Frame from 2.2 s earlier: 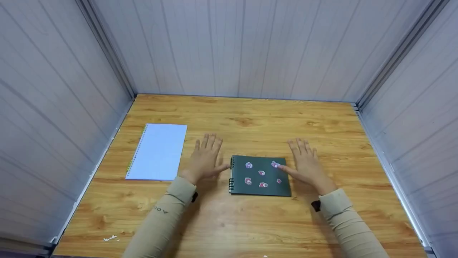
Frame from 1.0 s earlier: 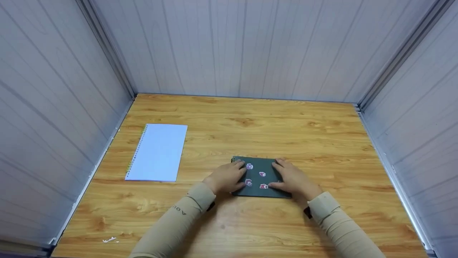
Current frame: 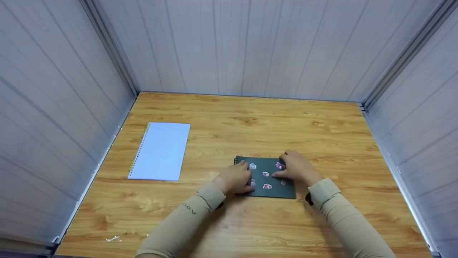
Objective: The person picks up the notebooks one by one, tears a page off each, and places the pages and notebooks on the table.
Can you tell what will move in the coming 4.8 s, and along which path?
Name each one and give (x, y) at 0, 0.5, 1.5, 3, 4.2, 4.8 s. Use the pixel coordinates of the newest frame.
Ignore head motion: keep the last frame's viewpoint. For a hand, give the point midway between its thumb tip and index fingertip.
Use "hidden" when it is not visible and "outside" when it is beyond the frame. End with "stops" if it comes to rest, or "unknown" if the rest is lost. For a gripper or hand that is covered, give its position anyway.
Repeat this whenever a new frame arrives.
dark green spiral notebook with stickers: (264, 177) (264, 177) (265, 173) (238, 176) stops
left hand: (248, 180) (248, 182) (262, 178) (200, 150) (200, 168) (233, 165)
right hand: (274, 166) (279, 161) (285, 149) (272, 175) stops

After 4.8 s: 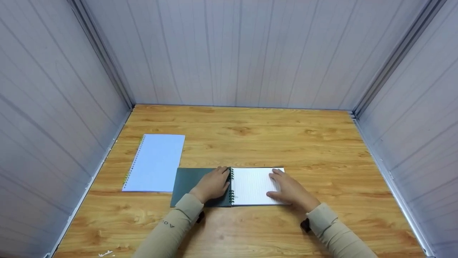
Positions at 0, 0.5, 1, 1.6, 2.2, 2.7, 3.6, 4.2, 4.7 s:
right hand: (267, 182) (269, 180) (269, 180) (268, 181) (271, 176) (274, 177) (275, 189) (275, 193) (275, 193)

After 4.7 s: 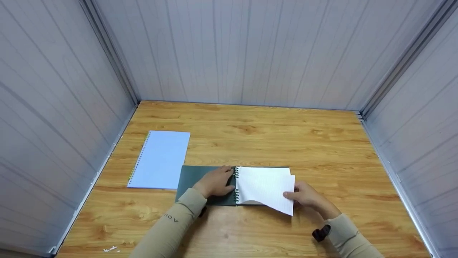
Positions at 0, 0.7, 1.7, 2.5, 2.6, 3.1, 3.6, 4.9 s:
white lined notebook page: (266, 190) (270, 191) (272, 198) (289, 204) (290, 201) (296, 185) (317, 147) (346, 153)
right hand: (280, 193) (288, 195) (292, 205) (308, 205) (308, 201) (314, 186) (329, 159) (353, 165)

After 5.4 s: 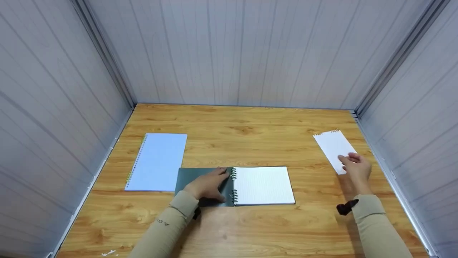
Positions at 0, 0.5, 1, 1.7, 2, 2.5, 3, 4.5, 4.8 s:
dark green spiral notebook with stickers: (234, 186) (234, 186) (234, 186) (234, 186) (234, 185) (234, 184) (235, 182) (262, 182) (262, 183)
left hand: (227, 185) (210, 176) (200, 177) (196, 174) (192, 165) (192, 166) (196, 165) (255, 186) (261, 193)
right hand: (340, 154) (299, 157) (274, 183) (273, 192) (272, 192) (272, 191) (271, 191) (277, 168) (281, 168)

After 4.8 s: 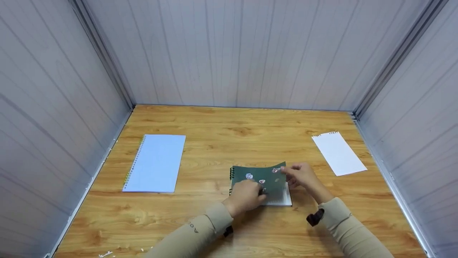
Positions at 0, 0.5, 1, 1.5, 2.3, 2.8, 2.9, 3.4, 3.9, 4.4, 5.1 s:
dark green spiral notebook with stickers: (260, 184) (261, 186) (261, 187) (260, 186) (289, 178) (306, 182) stops
light blue spiral notebook: (155, 163) (155, 163) (155, 163) (155, 163) (155, 163) (155, 163) (155, 163) (154, 162) (155, 163) (163, 162) (209, 162)
left hand: (259, 195) (256, 200) (247, 199) (244, 189) (208, 165) (173, 162) (168, 163) (156, 166) (155, 168) (163, 169) (209, 170)
right hand: (280, 169) (284, 180) (283, 181) (260, 185) (290, 177) (305, 181) (305, 181) (297, 171) (269, 165) (251, 167) (240, 172)

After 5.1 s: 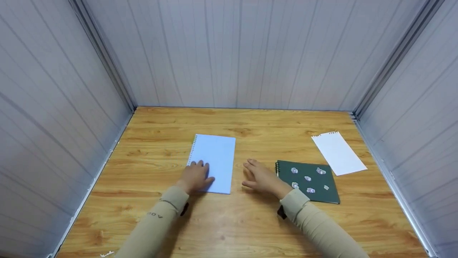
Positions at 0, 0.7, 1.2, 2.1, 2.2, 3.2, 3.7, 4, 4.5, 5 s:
light blue spiral notebook: (210, 163) (236, 170) (242, 174) (240, 174) (240, 174) (240, 172) (240, 172) stops
left hand: (209, 171) (229, 179) (234, 185) (232, 187) (232, 186) (232, 186) (236, 190) (234, 184) (226, 175) (219, 169)
right hand: (240, 172) (242, 181) (250, 183) (254, 168) (255, 167) (254, 164) (253, 159) (254, 150) (242, 167) (241, 180)

